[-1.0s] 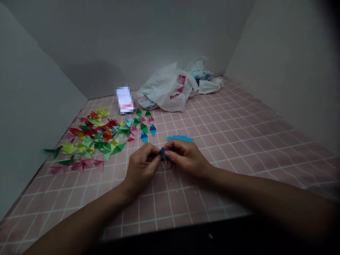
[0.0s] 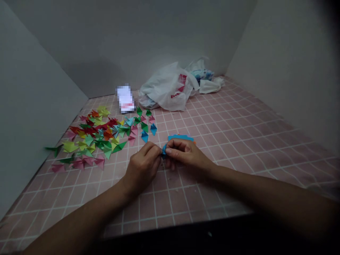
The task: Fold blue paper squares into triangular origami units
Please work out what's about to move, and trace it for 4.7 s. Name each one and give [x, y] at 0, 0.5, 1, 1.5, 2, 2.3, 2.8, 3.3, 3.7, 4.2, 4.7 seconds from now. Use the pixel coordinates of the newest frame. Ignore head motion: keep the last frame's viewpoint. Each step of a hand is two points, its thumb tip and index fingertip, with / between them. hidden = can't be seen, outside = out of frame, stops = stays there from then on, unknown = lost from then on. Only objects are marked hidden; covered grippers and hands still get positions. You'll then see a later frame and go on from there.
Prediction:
blue folded origami paper: [164, 150] [163, 149] [164, 150] [164, 149] [166, 150] [164, 149] [160, 146] [159, 144] [160, 144] [161, 147] [162, 152]
left hand: [158, 153]/[162, 159] [156, 151]/[161, 156] [157, 151]/[161, 156] [156, 152]/[160, 157] [158, 148]/[158, 150] [159, 149]/[157, 149] [159, 145]/[154, 146] [159, 144]/[151, 146] [159, 145]/[153, 145] [161, 147]/[158, 146] [160, 147]/[160, 150]
right hand: [163, 150]/[167, 155] [165, 150]/[166, 154] [164, 150]/[166, 155] [165, 152]/[167, 154] [170, 149]/[171, 150] [170, 150]/[168, 147] [164, 153]/[165, 156] [167, 150]/[165, 152] [166, 150]/[168, 155] [165, 153]/[168, 158] [167, 147]/[168, 151]

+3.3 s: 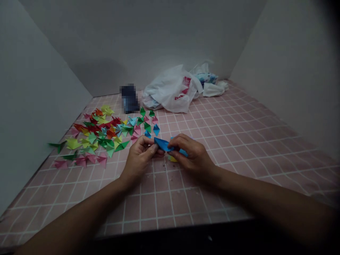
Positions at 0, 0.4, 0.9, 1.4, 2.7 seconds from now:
blue folded origami paper: [163, 145] [163, 145] [164, 148] [165, 152] [168, 161]
left hand: [162, 145]/[154, 146] [162, 145]/[156, 146] [164, 147]/[161, 147] [163, 147]/[163, 150] [168, 150]/[167, 158]
right hand: [170, 150]/[168, 152] [169, 150]/[171, 155] [168, 154]/[171, 159] [170, 147]/[171, 151] [164, 156]/[170, 152]

